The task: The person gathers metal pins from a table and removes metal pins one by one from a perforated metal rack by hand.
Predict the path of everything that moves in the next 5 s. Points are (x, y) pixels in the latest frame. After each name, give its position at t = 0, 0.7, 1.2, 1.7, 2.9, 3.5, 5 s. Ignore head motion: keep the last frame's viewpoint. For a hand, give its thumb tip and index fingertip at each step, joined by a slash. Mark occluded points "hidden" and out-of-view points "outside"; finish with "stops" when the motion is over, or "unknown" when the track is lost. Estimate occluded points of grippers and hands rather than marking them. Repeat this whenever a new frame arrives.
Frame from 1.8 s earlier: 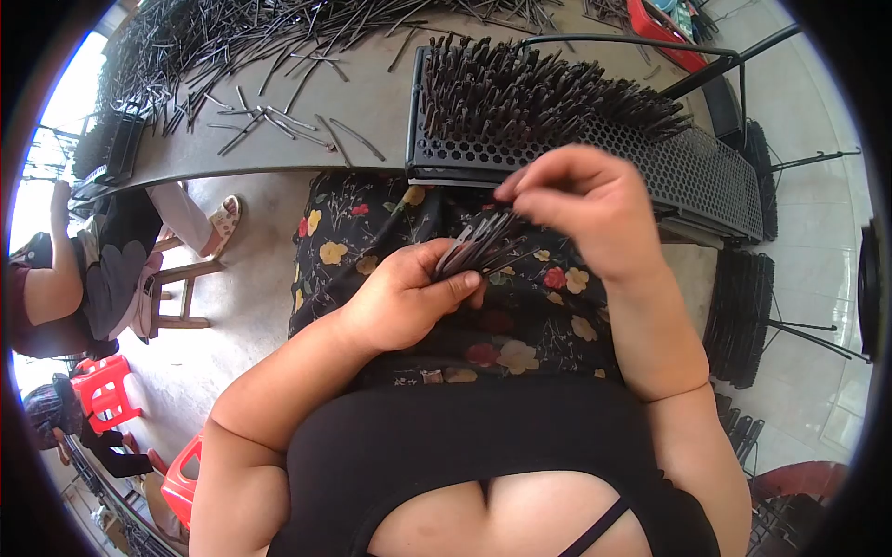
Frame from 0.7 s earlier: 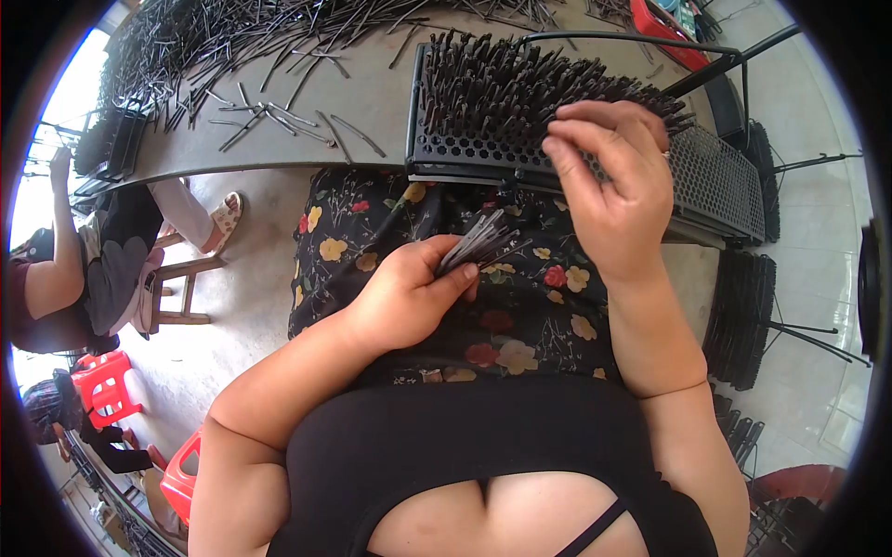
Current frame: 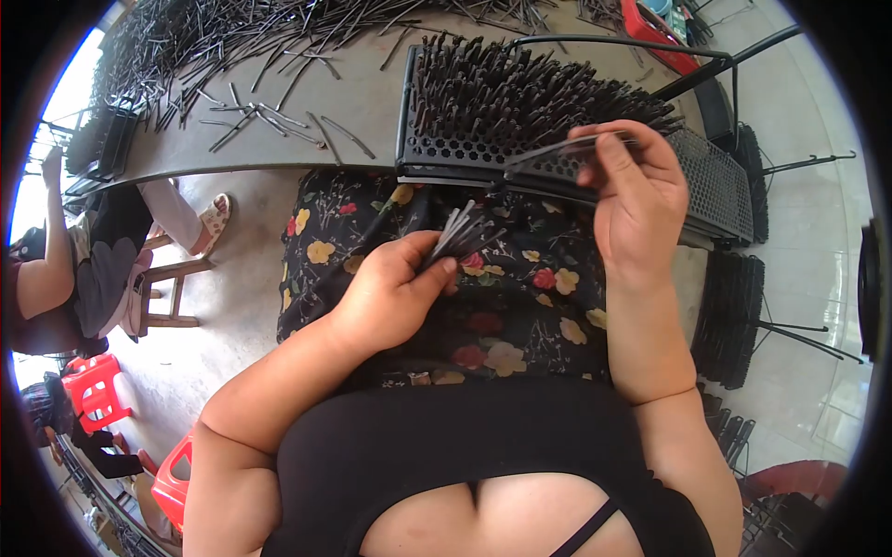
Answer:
bunch of dark metal pins: (453, 235) (454, 234) (452, 229) (452, 234) (412, 204) (398, 205) (395, 200)
left hand: (454, 264)/(461, 255) (452, 259)/(460, 252) (450, 253)/(458, 247) (451, 265)/(464, 269) (413, 224)/(420, 227) (406, 227)/(423, 222) (409, 220)/(424, 214)
right hand: (604, 142)/(600, 129) (578, 139)/(582, 121) (568, 124)/(574, 107) (461, 246)/(442, 205) (430, 119)/(421, 105) (473, 148)/(470, 127) (491, 148)/(488, 135)

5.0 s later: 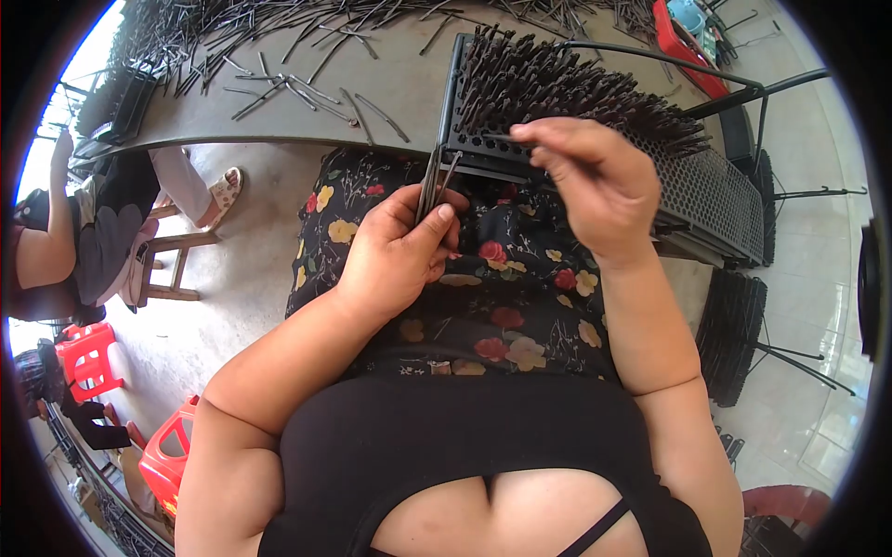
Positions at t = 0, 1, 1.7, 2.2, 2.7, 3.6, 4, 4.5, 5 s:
bunch of dark metal pins: (435, 185) (440, 187) (475, 222) (471, 211) (469, 210) (467, 209) (546, 219) hidden hidden
pair of thin dark metal pins: hidden hidden hidden (597, 141) (570, 144) hidden hidden hidden hidden
left hand: (448, 207)/(462, 202) (445, 207)/(463, 208) (473, 242)/(499, 249) (472, 238)/(496, 228) (470, 236)/(493, 227) (471, 234)/(494, 225) (501, 273)/(506, 235) (490, 265)/(489, 232) (485, 269)/(486, 242)
right hand: (545, 145)/(547, 132) (506, 111)/(494, 80) (495, 205)/(483, 171) (634, 142)/(650, 129) (608, 151)/(620, 140) (559, 132)/(556, 114) (577, 175)/(592, 149) (606, 145)/(620, 139) (611, 152)/(617, 140)

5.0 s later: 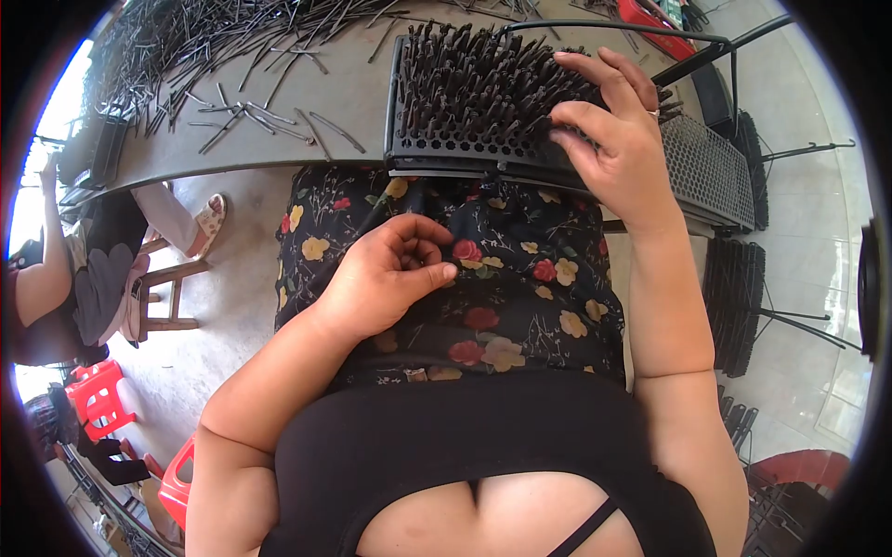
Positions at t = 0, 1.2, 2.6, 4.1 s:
curved dark metal pin: (337, 130) (337, 130) (484, 254) (576, 138)
left hand: (448, 271)/(447, 243) (335, 189)/(331, 149) (478, 263)/(491, 267) (473, 272)/(471, 220)
right hand: (564, 132)/(567, 119) (570, 124)/(569, 106) (505, 238)/(497, 215) (602, 131)/(622, 122)

